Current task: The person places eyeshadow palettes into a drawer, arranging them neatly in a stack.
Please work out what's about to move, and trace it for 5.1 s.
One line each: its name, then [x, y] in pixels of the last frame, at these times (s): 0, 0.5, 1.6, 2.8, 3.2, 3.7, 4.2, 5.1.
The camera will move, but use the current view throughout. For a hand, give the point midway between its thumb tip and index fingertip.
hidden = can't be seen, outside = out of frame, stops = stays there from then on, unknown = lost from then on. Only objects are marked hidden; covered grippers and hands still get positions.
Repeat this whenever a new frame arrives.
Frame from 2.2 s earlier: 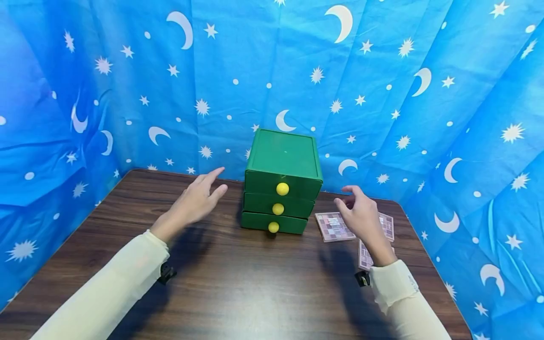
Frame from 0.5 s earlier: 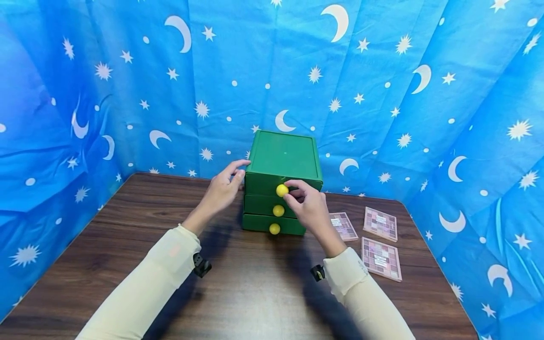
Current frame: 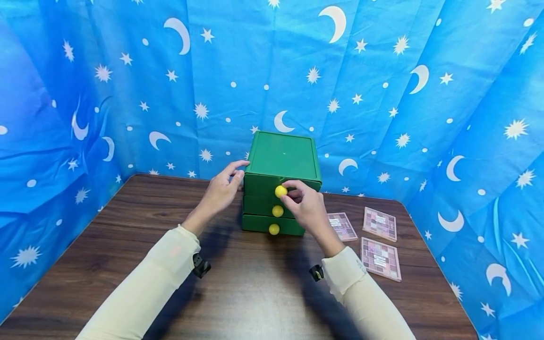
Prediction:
green drawer with yellow knob: [281, 187] [282, 192] [282, 200] [282, 206] stops
right hand: [270, 191] [270, 198] [271, 218] [314, 217] [343, 225] [356, 240] [358, 247] [356, 240]

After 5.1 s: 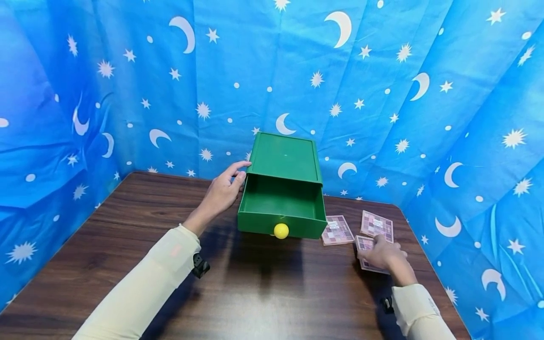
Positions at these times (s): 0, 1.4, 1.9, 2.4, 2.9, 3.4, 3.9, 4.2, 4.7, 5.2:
pink eyeshadow palette: [374, 254] [333, 194] [305, 194] [295, 197] [291, 209] stops
right hand: [354, 243] [317, 188] [292, 193] [283, 197] [297, 186] [323, 190] [320, 202] [319, 210] [318, 223] [317, 224]

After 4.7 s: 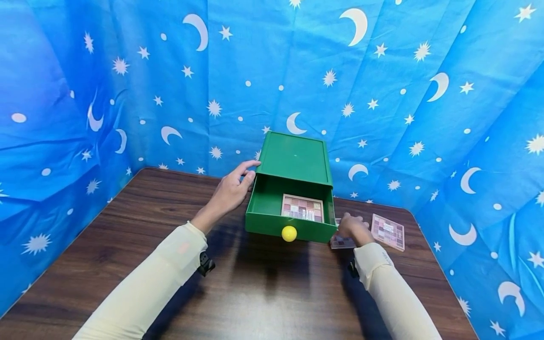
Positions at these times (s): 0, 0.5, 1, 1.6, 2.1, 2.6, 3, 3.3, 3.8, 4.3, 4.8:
pink eyeshadow palette: [345, 234] [345, 234] [353, 225] [356, 213] [359, 202] [352, 196] [335, 198] [321, 197] [309, 198] [307, 199] [305, 207]
right hand: [326, 225] [325, 226] [331, 217] [337, 206] [342, 195] [335, 191] [316, 192] [305, 195] [292, 200] stops

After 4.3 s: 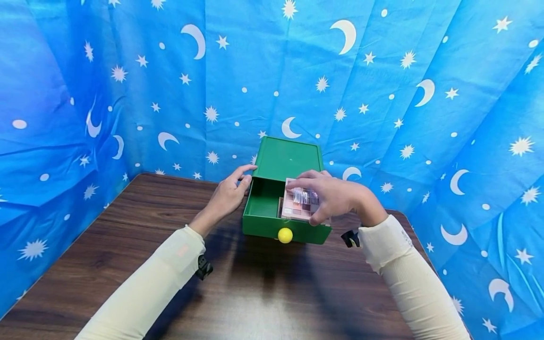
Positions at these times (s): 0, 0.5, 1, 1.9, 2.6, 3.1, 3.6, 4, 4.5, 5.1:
pink eyeshadow palette: [377, 228] [377, 228] [377, 228] [377, 228] [377, 228] [379, 227] [378, 227] [380, 226] [376, 221] [359, 206]
right hand: [286, 203] [288, 202] [321, 190] [357, 208] [363, 219] [361, 226] [361, 231] [363, 225] [359, 219] [344, 205]

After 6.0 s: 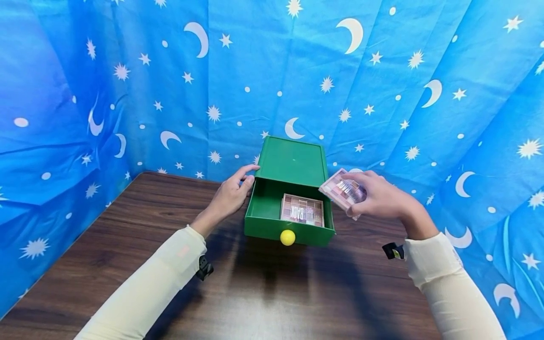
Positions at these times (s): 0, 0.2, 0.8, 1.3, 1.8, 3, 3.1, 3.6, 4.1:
pink eyeshadow palette: [344, 193] [334, 196] [314, 201] [307, 203] [303, 208] [303, 208] [303, 208] [303, 203] [303, 193]
right hand: [331, 192] [322, 196] [303, 203] [298, 206] [300, 199] [275, 238] [275, 238] [276, 231] [278, 215]

